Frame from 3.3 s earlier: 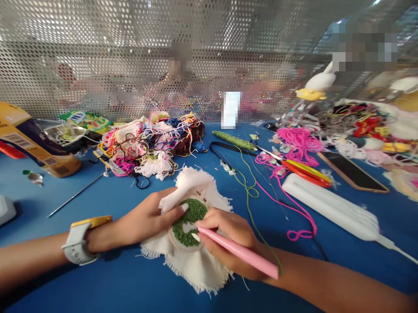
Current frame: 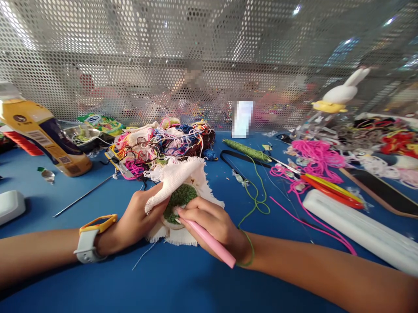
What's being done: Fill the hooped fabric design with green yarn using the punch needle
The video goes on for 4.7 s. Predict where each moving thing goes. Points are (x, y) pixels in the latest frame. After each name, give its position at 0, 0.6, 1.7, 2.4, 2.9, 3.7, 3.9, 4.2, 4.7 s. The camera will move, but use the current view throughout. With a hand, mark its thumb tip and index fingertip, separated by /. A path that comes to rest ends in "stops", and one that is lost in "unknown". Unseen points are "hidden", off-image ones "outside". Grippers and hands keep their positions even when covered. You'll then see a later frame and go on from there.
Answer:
pink punch needle: (208, 240) (220, 238) (221, 237) (230, 234) (230, 230) (214, 225) (230, 238) (240, 242) (231, 254)
embroidery hoop with white fabric and green design: (181, 205) (183, 210) (182, 214) (185, 213) stops
left hand: (167, 199)/(164, 208) (170, 200)/(167, 209) (176, 199)/(183, 196) (178, 196)/(183, 194) (175, 196)/(178, 200) (174, 200)/(171, 209) (175, 203)/(173, 211) (174, 204)/(170, 213) (172, 204)/(168, 214)
right hand: (185, 222)/(176, 217) (193, 217)/(196, 226) (194, 220)/(188, 223) (197, 219)/(197, 221) (197, 216)/(197, 220) (187, 222)/(188, 220) (202, 226)/(207, 231) (209, 231)/(215, 234) (204, 232)/(203, 239)

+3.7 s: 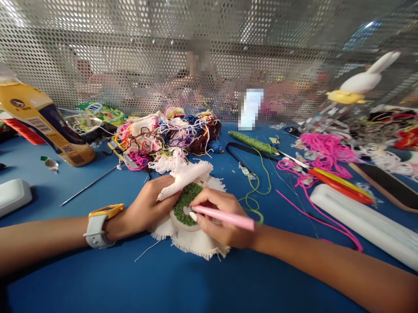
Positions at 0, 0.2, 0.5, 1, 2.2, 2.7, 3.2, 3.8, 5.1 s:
pink punch needle: (222, 217) (239, 230) (250, 235) (241, 246) (256, 252) (260, 255) (237, 243) (254, 252) (238, 248)
left hand: (181, 191)/(177, 200) (181, 194)/(179, 202) (181, 196)/(176, 204) (179, 195)/(175, 205) (178, 201)/(173, 211) (179, 200)/(174, 210) (179, 199)/(174, 208) (182, 201)/(179, 208) (181, 199)/(180, 206)
right hand: (194, 214)/(195, 211) (209, 217)/(215, 223) (217, 222)/(223, 226) (212, 223)/(211, 230) (219, 229)/(225, 237) (221, 229)/(227, 237) (209, 222)/(212, 231) (218, 229)/(222, 235) (207, 226)/(211, 234)

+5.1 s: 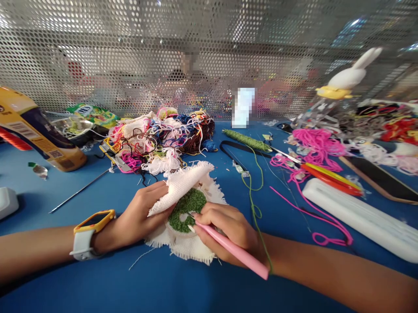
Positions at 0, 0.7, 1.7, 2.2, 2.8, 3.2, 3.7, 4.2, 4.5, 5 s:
pink punch needle: (231, 247) (245, 253) (237, 251) (248, 249) (234, 251) (237, 242) (238, 238) (251, 256) (249, 251) (235, 252)
left hand: (174, 201)/(173, 208) (174, 203)/(174, 210) (173, 204)/(169, 213) (174, 201)/(171, 210) (175, 199)/(173, 207) (175, 199)/(173, 207) (172, 206)/(170, 214) stops
right hand: (200, 226)/(204, 235) (211, 229)/(214, 237) (203, 225)/(209, 236) (210, 228)/(214, 230) (203, 223)/(200, 233) (199, 224)/(190, 224) (201, 221)/(207, 227) (212, 229)/(216, 233) (213, 228)/(217, 233) (203, 224)/(206, 235)

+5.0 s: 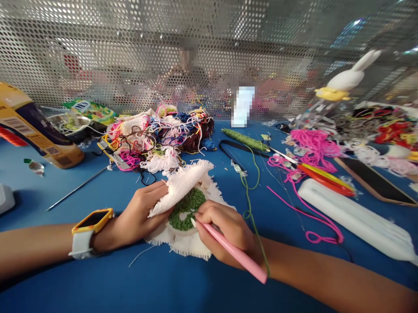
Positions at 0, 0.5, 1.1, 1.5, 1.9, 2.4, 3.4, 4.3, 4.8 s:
pink punch needle: (232, 250) (242, 253) (224, 245) (247, 251) (231, 249) (251, 251) (229, 246) (251, 256) (253, 256)
right hand: (201, 222)/(204, 233) (207, 226)/(214, 236) (195, 223)/(201, 231) (208, 226)/(217, 233) (198, 223)/(205, 232) (210, 226)/(219, 231) (196, 230)/(203, 229) (218, 230)/(227, 242) (221, 231)/(232, 244)

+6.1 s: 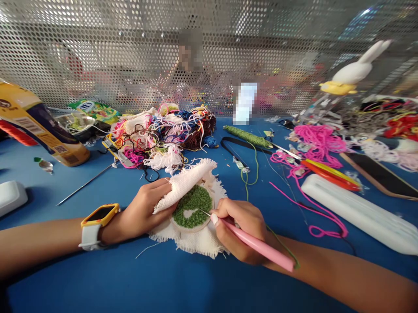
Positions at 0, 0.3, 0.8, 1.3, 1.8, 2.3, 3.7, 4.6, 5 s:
pink punch needle: (253, 243) (228, 236) (258, 247) (227, 241) (256, 267) (262, 269) (261, 239) (241, 242) (270, 250)
embroidery hoop with white fabric and green design: (192, 208) (192, 208) (193, 209) (192, 211) (195, 214) (195, 215) (193, 213) (193, 216) (195, 216)
left hand: (175, 200)/(169, 208) (175, 200)/(170, 209) (175, 199)/(170, 209) (174, 203)/(168, 212) (175, 206)/(170, 215) (174, 208)/(169, 216) (177, 203)/(169, 213) (175, 211)/(172, 217) (177, 210)/(172, 217)
right hand: (220, 219)/(228, 231) (205, 216)/(208, 226) (222, 222)/(234, 232) (206, 220)/(210, 230) (220, 233)/(232, 247) (223, 235)/(238, 246) (222, 223)/(217, 225) (212, 221)/(218, 232) (224, 226)/(233, 239)

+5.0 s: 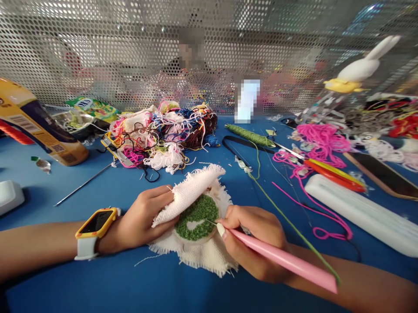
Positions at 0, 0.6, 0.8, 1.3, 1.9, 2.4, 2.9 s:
pink punch needle: (277, 256) (272, 247) (259, 241) (236, 243) (244, 245) (253, 226) (239, 232)
embroidery hoop with white fabric and green design: (197, 218) (196, 219) (195, 218) (196, 220) (196, 212) (209, 194) (199, 212)
left hand: (178, 212)/(173, 219) (177, 211)/(174, 217) (177, 211)/(174, 216) (178, 209)/(174, 218) (176, 213)/(177, 208) (161, 186)/(182, 192) (184, 199)/(190, 198)
right hand: (227, 229)/(237, 243) (224, 225)/(232, 239) (219, 222)/(223, 235) (205, 227)/(210, 231) (216, 221)/(210, 223) (228, 202)/(221, 198) (214, 214)/(207, 209)

